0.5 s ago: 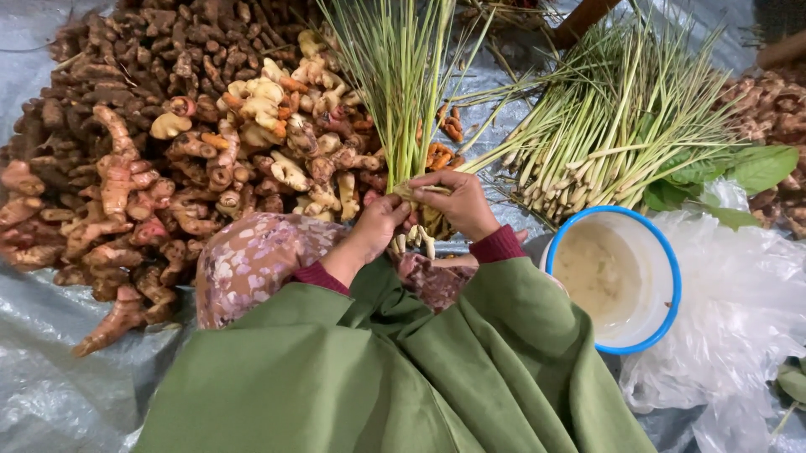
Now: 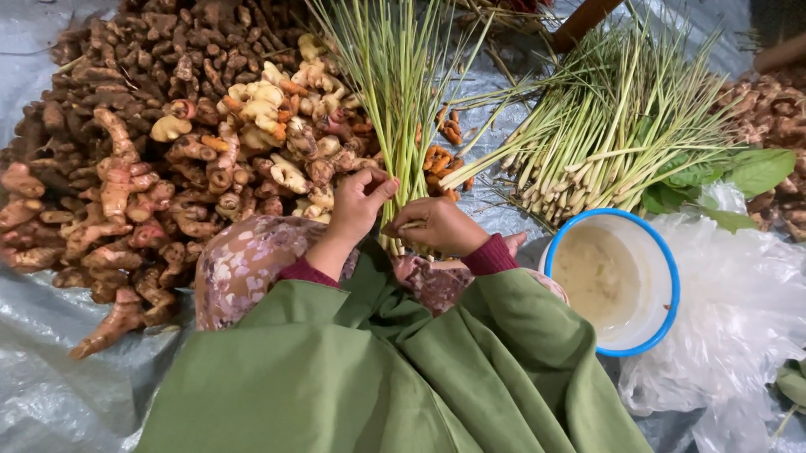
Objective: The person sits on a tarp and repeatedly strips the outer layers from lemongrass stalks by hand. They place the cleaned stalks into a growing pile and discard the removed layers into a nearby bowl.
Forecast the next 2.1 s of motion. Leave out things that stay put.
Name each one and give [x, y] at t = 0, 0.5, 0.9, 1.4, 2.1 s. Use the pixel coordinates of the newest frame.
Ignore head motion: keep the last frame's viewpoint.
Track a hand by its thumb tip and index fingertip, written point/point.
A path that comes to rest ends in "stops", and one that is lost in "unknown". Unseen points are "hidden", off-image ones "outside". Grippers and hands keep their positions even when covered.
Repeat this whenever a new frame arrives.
single lemongrass stalk: [496, 155] [496, 155] [496, 155] [509, 158] [531, 142]
left hand: [399, 182]/[394, 184] [389, 176]/[396, 178] [381, 171]/[379, 177] [409, 194]/[395, 194] [416, 185]/[414, 192]
right hand: [396, 236]/[390, 231] [397, 227]/[391, 222] [440, 218]/[434, 208] [450, 185]/[455, 180] [501, 163]/[517, 158]

